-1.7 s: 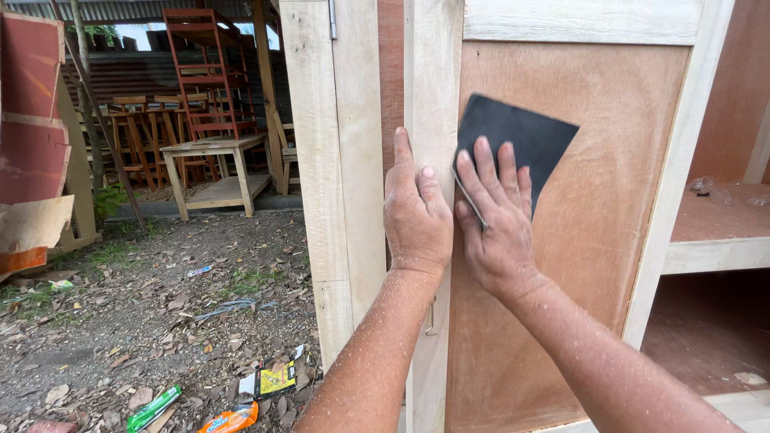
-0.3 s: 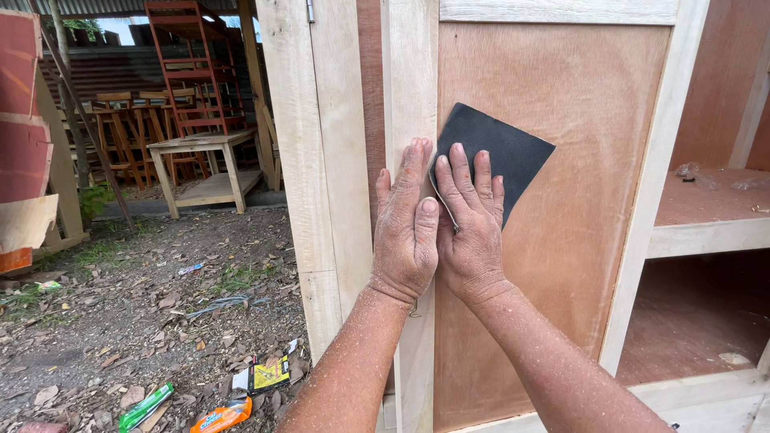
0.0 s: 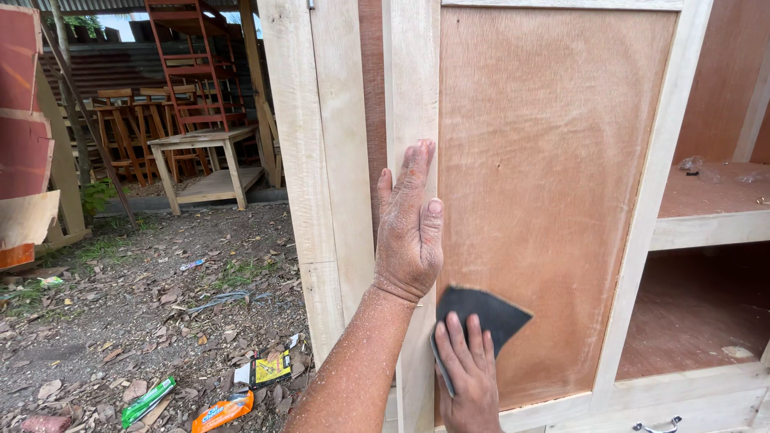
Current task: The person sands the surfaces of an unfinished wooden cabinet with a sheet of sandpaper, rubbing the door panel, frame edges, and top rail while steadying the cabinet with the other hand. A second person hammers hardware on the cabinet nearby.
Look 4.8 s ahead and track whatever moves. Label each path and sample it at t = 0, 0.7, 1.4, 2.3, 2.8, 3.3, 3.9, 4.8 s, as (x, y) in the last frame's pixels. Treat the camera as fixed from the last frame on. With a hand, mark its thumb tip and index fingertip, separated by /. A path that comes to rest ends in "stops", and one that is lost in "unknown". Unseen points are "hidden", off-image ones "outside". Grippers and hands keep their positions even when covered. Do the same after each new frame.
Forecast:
black sandpaper sheet: (476, 330) (472, 387) (469, 416) (472, 272) (489, 196) (494, 92) (499, 67) (546, 25)
wooden cabinet door with plywood panel: (539, 180) (539, 180) (539, 180) (539, 180) (539, 180) (539, 180) (539, 180) (547, 155)
left hand: (434, 198)/(419, 145) (441, 224)/(428, 174) (438, 229)/(429, 183) (423, 229)/(401, 171) (425, 236)/(405, 183) (424, 170)/(395, 117) (426, 178)/(401, 125) (446, 179)/(419, 122)
right hand: (439, 358)/(437, 318) (439, 414)/(435, 379) (435, 431)/(436, 398) (430, 319)/(433, 275) (443, 247)/(447, 203) (435, 155)/(444, 101) (438, 119)/(446, 63) (490, 92)/(493, 45)

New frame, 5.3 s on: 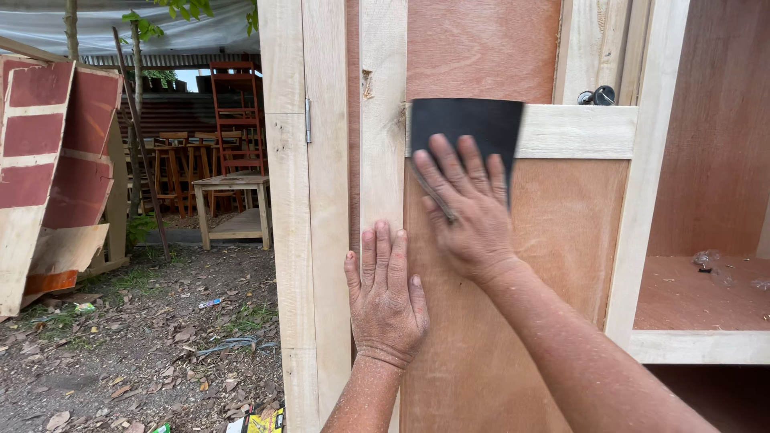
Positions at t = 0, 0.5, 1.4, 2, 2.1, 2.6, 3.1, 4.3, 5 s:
black sandpaper sheet: (466, 147) (499, 160) (634, 301) (641, 295) (645, 289) (669, 323) (669, 311) (658, 385) (671, 318)
wooden cabinet door with plywood panel: (505, 283) (500, 288) (504, 275) (499, 265) stops
left hand: (412, 276)/(394, 229) (438, 258)/(411, 208) (506, 252)/(494, 196) (527, 261)/(522, 208) (532, 269)/(532, 216) (529, 272)/(532, 221) (522, 279)/(533, 223) (557, 325)/(567, 272) (556, 328)/(570, 275)
right hand: (429, 202)/(422, 162) (464, 215)/(455, 177) (577, 323)/(597, 287) (588, 317)/(600, 278) (598, 328)/(604, 297) (598, 310)/(603, 301) (605, 283)/(611, 279) (596, 360)/(600, 355) (605, 292)/(610, 287)

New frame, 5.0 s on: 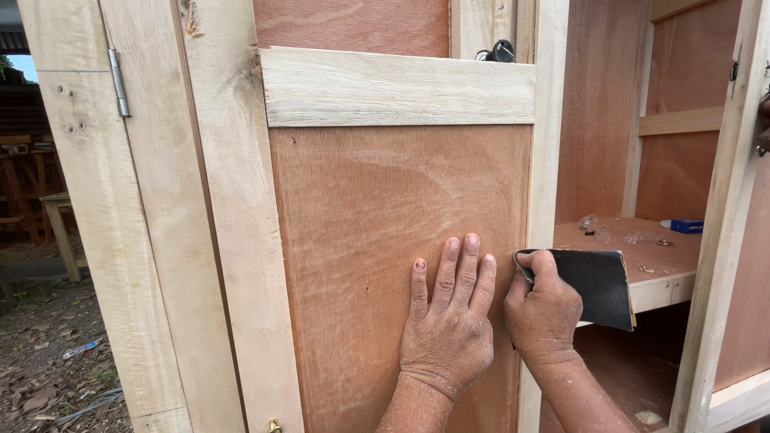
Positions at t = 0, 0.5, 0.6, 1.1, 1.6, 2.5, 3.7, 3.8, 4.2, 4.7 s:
black sandpaper sheet: (580, 286) (598, 153) (596, 155) (579, 322) (576, 356) (584, 315) (575, 390) (581, 361) outside outside
left hand: (478, 316)/(486, 257) (477, 312)/(485, 254) (478, 314)/(484, 254) (488, 345)/(487, 292) (490, 358)/(492, 306) (492, 360)/(493, 305) (499, 379)/(493, 324) stops
right hand: (520, 269)/(524, 263) (533, 140)/(534, 135) (534, 140)/(532, 137) (520, 304)/(524, 299) (523, 336)/(525, 329) (533, 290)/(524, 279) (518, 369)/(523, 366) (520, 344)/(525, 342) outside (524, 332)/(531, 328)

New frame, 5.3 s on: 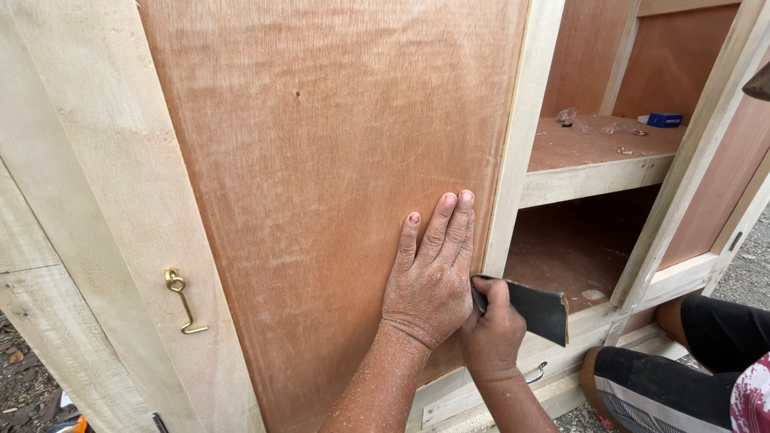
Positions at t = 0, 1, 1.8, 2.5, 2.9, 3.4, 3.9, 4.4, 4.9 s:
black sandpaper sheet: (527, 309) (509, 388) (518, 361) (510, 369) (502, 347) (505, 343) (492, 344) (492, 305) (485, 253)
left hand: (466, 269)/(465, 210) (457, 285)/(465, 232) (463, 287)/(462, 231) (460, 290)/(466, 234) (457, 287)/(466, 235) (460, 287)/(469, 236) (460, 288)/(468, 239) (456, 304)/(457, 242) (358, 213)/(323, 135)
right hand: (473, 288)/(481, 283) (460, 367)/(465, 359) (466, 343)/(468, 338) (464, 356)/(468, 346) (472, 345)/(500, 326) (493, 332)/(477, 338) (480, 357)/(488, 335) (459, 330)/(466, 294) (440, 286)/(447, 247)

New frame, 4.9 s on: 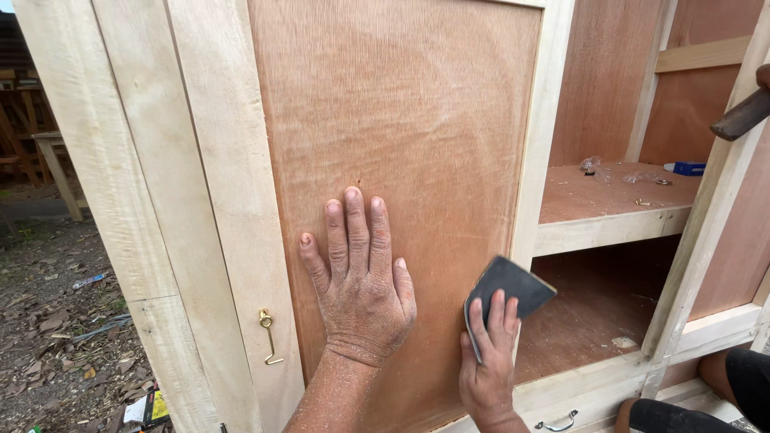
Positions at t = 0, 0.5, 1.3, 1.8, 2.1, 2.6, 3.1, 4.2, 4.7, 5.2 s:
black sandpaper sheet: (505, 296) (513, 277) (547, 174) (555, 136) (548, 201) (538, 282) (551, 231) (557, 223) (552, 225) (552, 217)
left hand: (395, 260)/(370, 201) (394, 244)/(374, 181) (503, 234)/(507, 175) (514, 233)/(508, 178) (521, 236)/(508, 177) (538, 224)/(524, 166) (549, 205)/(530, 148) (547, 201)/(527, 150) (547, 203)/(526, 153) (521, 178)/(496, 121)
right hand: (465, 325)/(471, 290) (469, 309)/(479, 276) (500, 216)/(529, 176) (517, 170)/(537, 129) (496, 233)/(523, 190) (527, 256)/(545, 230) (510, 250)/(527, 222) (525, 249)/(525, 224) (508, 251)/(522, 216) (487, 248)/(515, 207)

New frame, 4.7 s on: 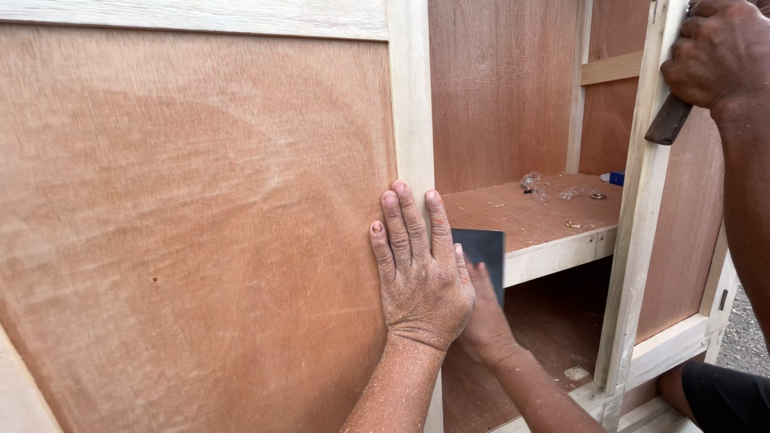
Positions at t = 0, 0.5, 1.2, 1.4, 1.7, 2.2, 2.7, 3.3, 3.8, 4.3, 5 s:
black sandpaper sheet: (481, 260) (461, 266) (393, 156) (372, 124) (359, 47) outside outside hidden hidden hidden hidden
wooden cabinet door with plywood panel: (223, 216) (223, 216) (223, 216) (223, 216) (223, 216) (223, 216) outside outside outside outside outside
left hand: (458, 247)/(426, 194) (401, 236)/(362, 172) (229, 170)/(140, 87) (210, 144)/(107, 56) (182, 99)/outside outside unknown
right hand: (438, 293)/(450, 252) (394, 307)/(421, 257) (318, 200)/(343, 141) (319, 187)/(339, 125) (304, 107)/(343, 38) (99, 72)/outside outside unknown

